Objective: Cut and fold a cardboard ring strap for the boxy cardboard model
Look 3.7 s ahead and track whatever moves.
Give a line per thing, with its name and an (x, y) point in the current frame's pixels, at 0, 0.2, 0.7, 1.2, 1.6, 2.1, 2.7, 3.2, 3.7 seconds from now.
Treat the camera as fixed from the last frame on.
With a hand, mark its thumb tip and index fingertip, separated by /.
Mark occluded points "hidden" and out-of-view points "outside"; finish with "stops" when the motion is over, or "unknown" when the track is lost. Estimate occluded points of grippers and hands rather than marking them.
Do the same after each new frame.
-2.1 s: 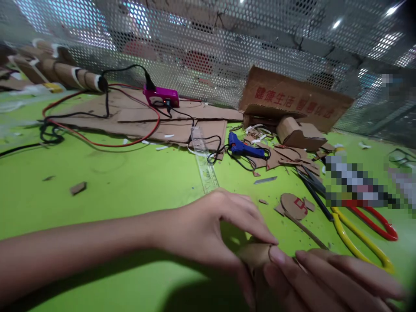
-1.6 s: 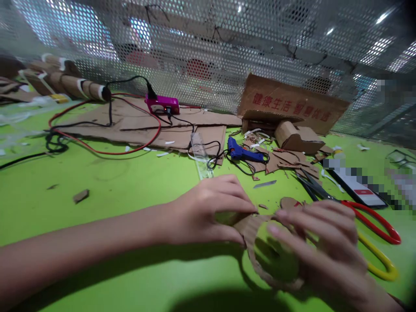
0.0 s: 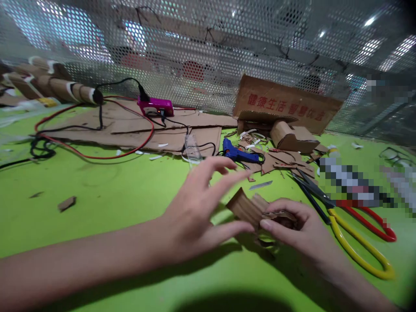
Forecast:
cardboard ring with folded tabs: (254, 217) (254, 210) (249, 222) (255, 236) (254, 238) (254, 218) (252, 217) stops
left hand: (251, 224)/(250, 183) (262, 219)/(253, 201) (269, 239)/(255, 225) (260, 254)/(257, 240) (255, 249)/(256, 241) (251, 223)/(240, 204) (254, 226)/(257, 215) (249, 224)/(251, 221) (251, 225)/(253, 222)
right hand: (253, 226)/(257, 215) (251, 233)/(255, 209) (258, 226)/(252, 217) (266, 245)/(254, 231) (266, 238)/(249, 223) (258, 221)/(250, 218) (254, 223)/(246, 218) (256, 223)/(262, 218) (257, 215)/(260, 223)

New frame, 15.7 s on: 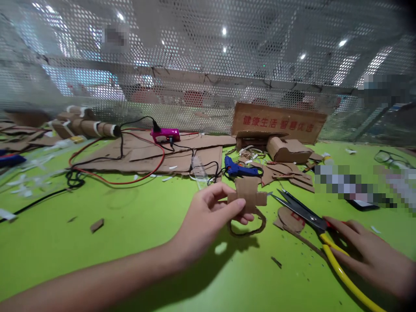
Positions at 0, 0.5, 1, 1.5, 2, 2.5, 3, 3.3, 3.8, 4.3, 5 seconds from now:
cardboard ring with folded tabs: (247, 199) (254, 213) (258, 211) (263, 249) (282, 269) (282, 270) (286, 267) (269, 229) (263, 222) (255, 229) (253, 240)
left hand: (249, 200)/(238, 204) (257, 218)/(252, 220) (258, 217)/(260, 199) (256, 248)/(254, 232) (272, 289)/(256, 270) (278, 283)/(256, 271) (276, 273)/(262, 276) (257, 224)/(245, 227) (253, 208)/(236, 216) (260, 211)/(241, 220) (267, 226)/(251, 228)
right hand: (337, 236)/(323, 222) (263, 214)/(254, 191) (264, 219)/(257, 204) (263, 265)/(257, 240) (286, 238)/(263, 241) (275, 226)/(238, 246) (271, 214)/(240, 235) (276, 203)/(268, 209) (259, 223)/(254, 224) (256, 225)/(245, 209) (258, 239)/(249, 217)

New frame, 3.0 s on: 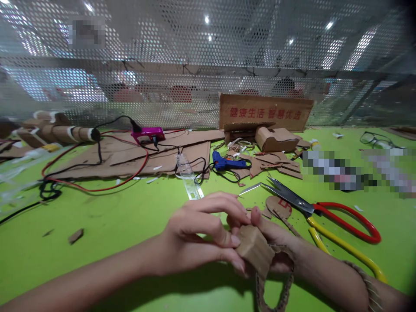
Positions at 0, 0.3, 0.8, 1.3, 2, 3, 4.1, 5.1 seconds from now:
cardboard ring with folded tabs: (261, 258) (247, 222) (242, 215) (235, 222) (229, 235) (230, 222) (268, 209) (297, 140)
left hand: (251, 266)/(235, 271) (233, 219)/(220, 223) (230, 203)/(215, 212) (238, 204)/(221, 215) (242, 219)/(227, 223) (243, 208)/(220, 211) (276, 200)/(265, 205) (271, 131)/(269, 125)
right hand: (247, 207)/(222, 230) (253, 194)/(249, 201) (236, 217)/(236, 217) (236, 219)/(224, 204) (238, 233)/(226, 212) (233, 219)/(225, 215) (268, 198)/(265, 201) (305, 134)/(303, 133)

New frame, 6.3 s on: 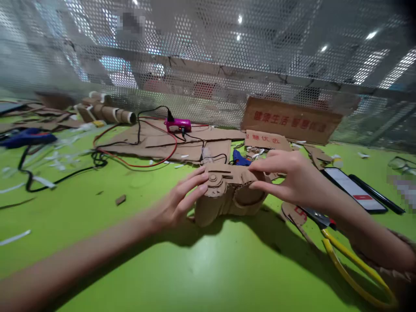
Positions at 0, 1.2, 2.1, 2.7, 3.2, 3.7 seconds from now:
cardboard ring with folded tabs: (247, 186) (252, 190) (301, 242) (342, 274) (315, 263) (315, 243)
scissors with red and yellow handles: (323, 223) (323, 223) (323, 223) (321, 221) (322, 220) (385, 268)
boxy cardboard model: (228, 192) (234, 195) (246, 188) stops
left hand: (206, 212)/(205, 189) (249, 191)/(248, 197) (310, 264)/(303, 262) (349, 280)/(340, 287) (324, 241)/(330, 260) (327, 240)/(315, 228)
right hand: (250, 185)/(247, 178) (259, 193)/(252, 191) unknown

